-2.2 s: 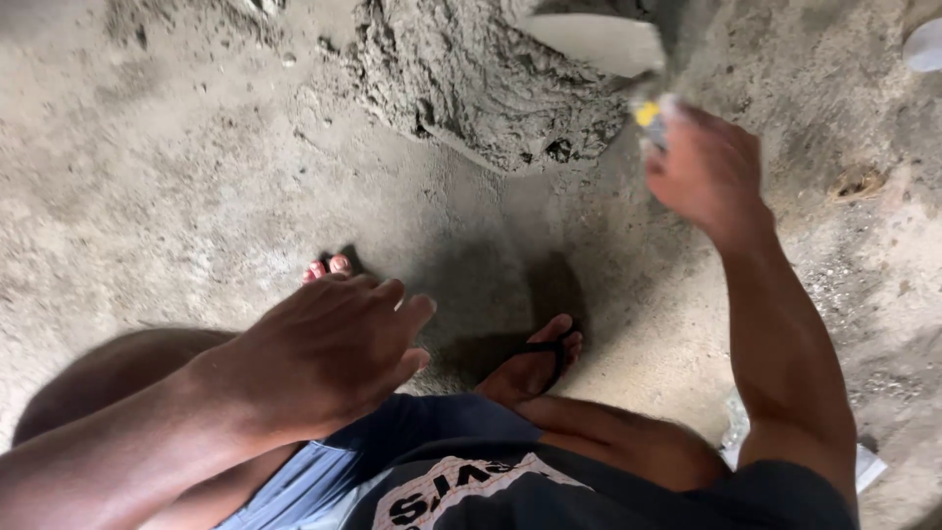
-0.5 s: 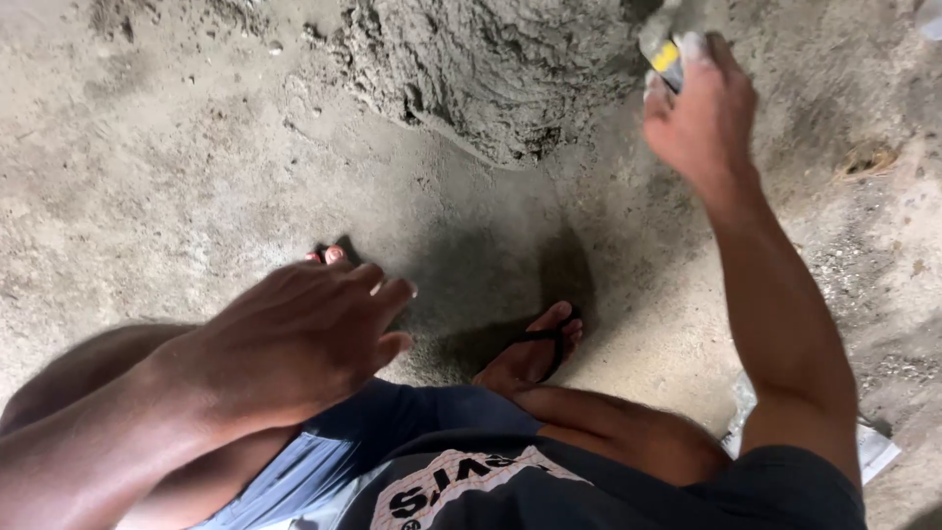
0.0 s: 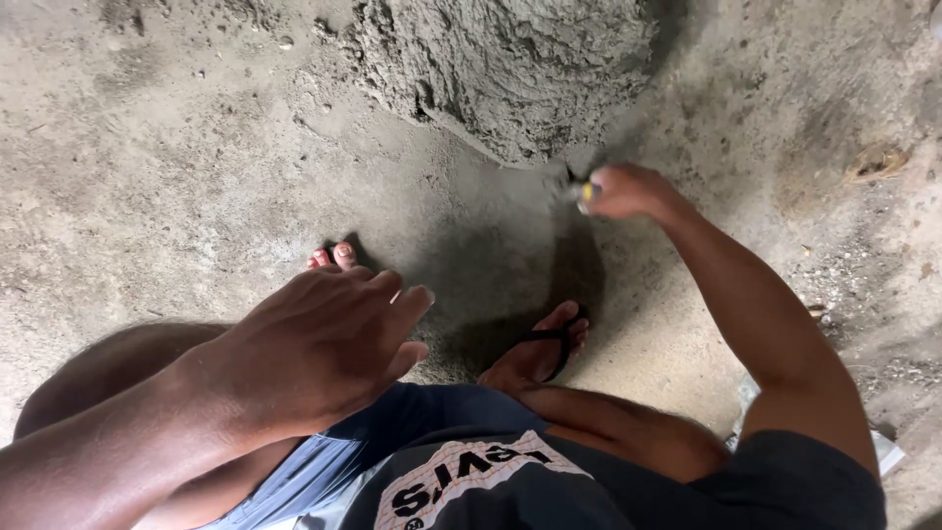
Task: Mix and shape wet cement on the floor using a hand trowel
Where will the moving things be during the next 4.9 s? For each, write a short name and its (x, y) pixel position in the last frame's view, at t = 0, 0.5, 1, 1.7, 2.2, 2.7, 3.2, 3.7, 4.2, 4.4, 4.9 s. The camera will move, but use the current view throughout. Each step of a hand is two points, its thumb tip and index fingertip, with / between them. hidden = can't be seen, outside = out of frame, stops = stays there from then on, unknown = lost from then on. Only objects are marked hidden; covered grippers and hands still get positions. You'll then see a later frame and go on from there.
hand trowel with yellow and black handle: (574, 188) (602, 129) outside (487, 159) (537, 88) (421, 207) (410, 122) (488, 25) (301, 170) (327, 93) (397, 33)
left hand: (425, 355)/(410, 320) (422, 350)/(414, 311) (422, 352)/(415, 311) (419, 375)/(418, 330) (415, 365)/(395, 340) (407, 346)/(385, 323) (400, 400)/(397, 354) (393, 363)/(358, 345) (383, 370)/(368, 338) (375, 377)/(360, 344) (389, 396)/(365, 364)
right hand: (586, 206)/(586, 196) (617, 154)/(648, 167) (639, 63)/(675, 8) (490, 187)/(498, 191) (556, 149)/(549, 148) (437, 227)/(433, 223) (415, 154)/(422, 163) (501, 59)/(501, 77) (314, 199)/(320, 212) (340, 125)/(331, 131) (392, 65)/(385, 61)

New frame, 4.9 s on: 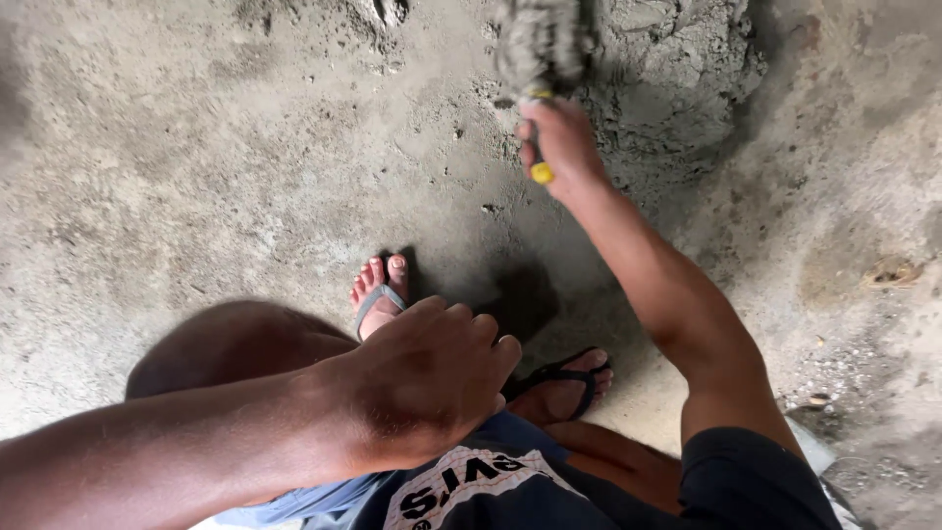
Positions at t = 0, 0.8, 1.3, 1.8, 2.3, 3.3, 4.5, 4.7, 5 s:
hand trowel with yellow and black handle: (539, 85) (495, 238) (569, 160) (769, 50) (768, 84) (759, 123) (756, 123) (682, 139) (770, 121)
left hand: (506, 405)/(486, 371) (531, 384)/(506, 359) (527, 411)/(505, 383) (490, 362)/(504, 315) (540, 359)/(525, 318) (541, 395)/(518, 348) (534, 361)/(512, 330) (535, 364)/(513, 332) (529, 367)/(505, 336)
right hand: (527, 111)/(519, 106) (503, 261)/(513, 265) (560, 189)/(570, 200) (726, 139)/(767, 103) (732, 177)/(745, 176) (738, 205)/(739, 221) (753, 201)/(767, 208) (692, 191)/(678, 208) (768, 194)/(792, 220)

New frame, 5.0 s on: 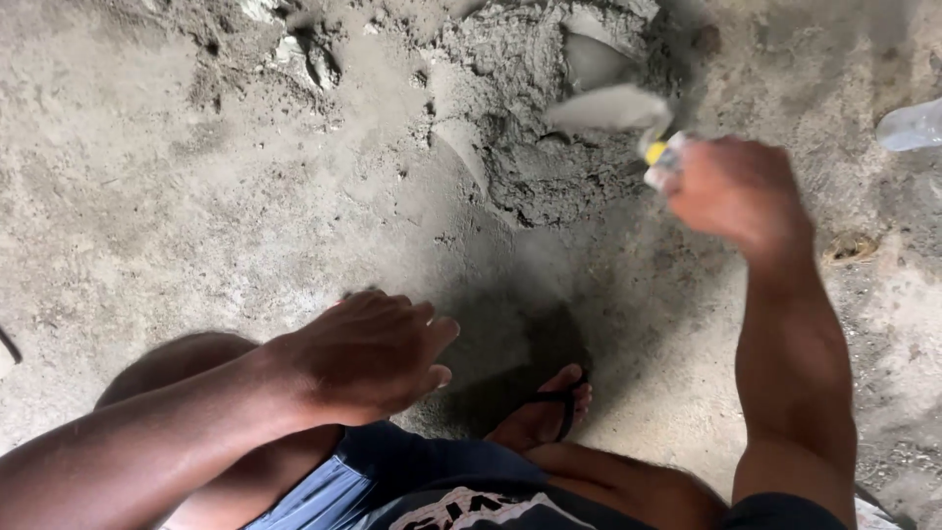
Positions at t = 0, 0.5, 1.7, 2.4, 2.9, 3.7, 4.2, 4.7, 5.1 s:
hand trowel with yellow and black handle: (651, 121) (681, 34) (688, 125) (631, 90) (597, 84) (571, 129) (569, 146) (610, 165) (617, 156)
left hand: (450, 377)/(428, 351) (456, 398)/(436, 371) (467, 359)/(452, 332) (464, 357)/(442, 334) (459, 364)/(431, 346) (452, 381)/(428, 361) (454, 386)/(443, 357) (457, 384)/(440, 359) (463, 386)/(433, 362)
right hand: (665, 186)/(693, 206) (676, 91)/(682, 85) (685, 204)/(703, 200) (636, 157)/(647, 167) (613, 162)/(628, 164) (593, 176)/(601, 196) (597, 189)/(590, 207) (635, 207)/(643, 229) (628, 197)/(627, 216)

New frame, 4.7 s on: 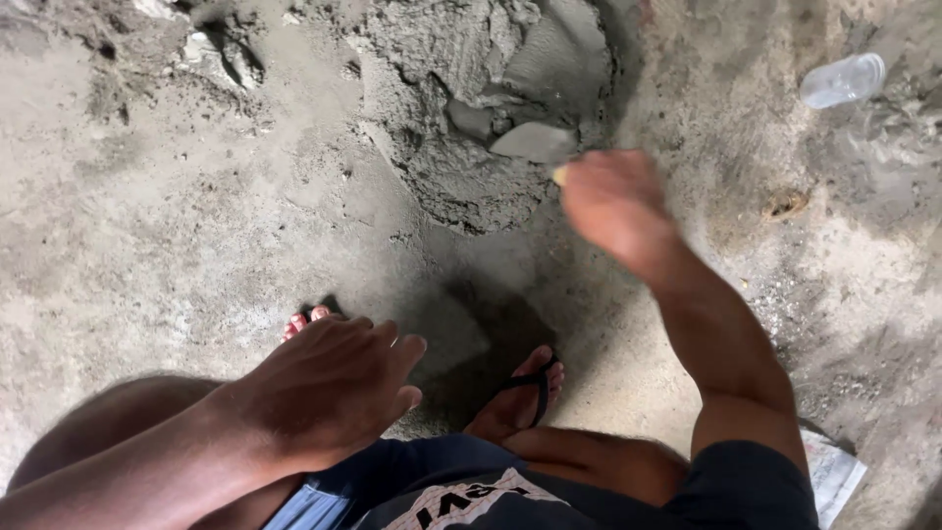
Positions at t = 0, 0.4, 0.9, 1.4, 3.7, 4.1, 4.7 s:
hand trowel with yellow and black handle: (553, 150) (559, 139) (538, 179) (532, 175) (560, 194) (594, 191) (615, 161)
left hand: (418, 393)/(398, 370) (423, 397)/(391, 375) (436, 402)/(413, 361) (439, 403)/(410, 368) unknown
right hand: (581, 191)/(591, 212) (574, 180)/(575, 199) (559, 218)/(559, 226) (552, 223)/(562, 243) (552, 231)/(562, 247) (603, 235)/(602, 235) (614, 209)/(638, 220)

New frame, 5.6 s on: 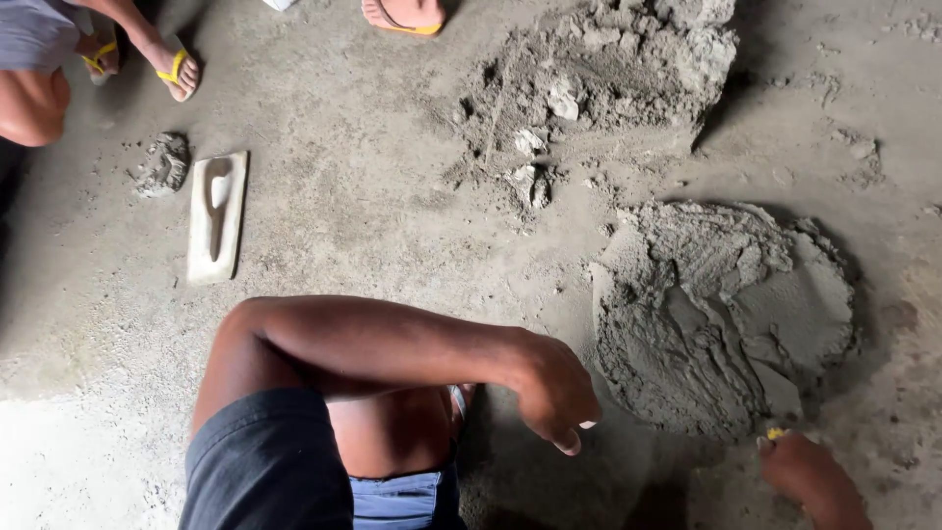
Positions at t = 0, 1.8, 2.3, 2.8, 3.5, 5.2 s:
hand trowel with yellow and black handle: (780, 409) (791, 404) (768, 406) (758, 397) (880, 476) hidden
right hand: (759, 439)/(779, 457) (775, 439)/(769, 449) (727, 423)/(745, 449) (739, 430)/(737, 433) (839, 510)/(842, 526) unknown

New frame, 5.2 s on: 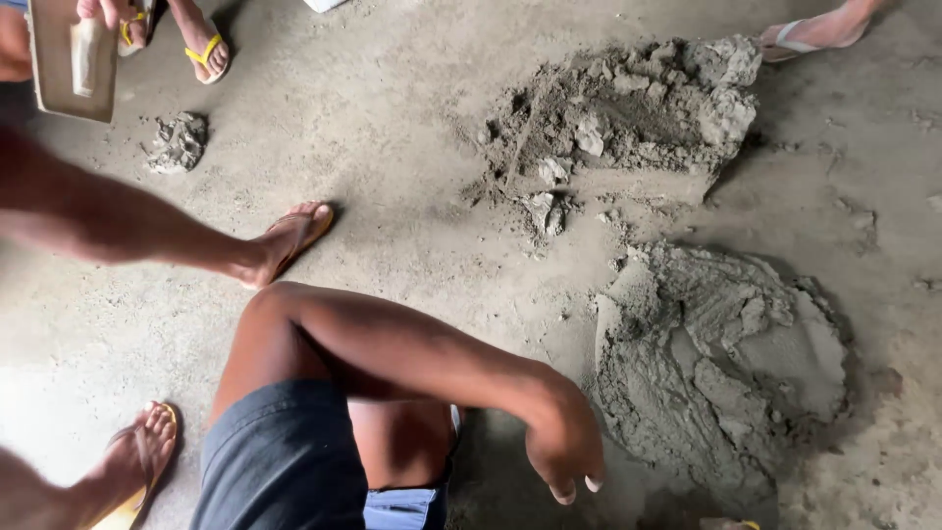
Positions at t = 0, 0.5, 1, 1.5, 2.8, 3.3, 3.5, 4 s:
hand trowel with yellow and black handle: hidden hidden outside (779, 442) (780, 447) (786, 451) (788, 452) (800, 446)
left hand: (570, 505)/(589, 487) (564, 508)/(589, 487) (553, 505)/(580, 485) (556, 508)/(576, 486) (524, 483)/(563, 466) (526, 482)/(563, 465) (523, 481)/(562, 464) (558, 490)/(588, 465)

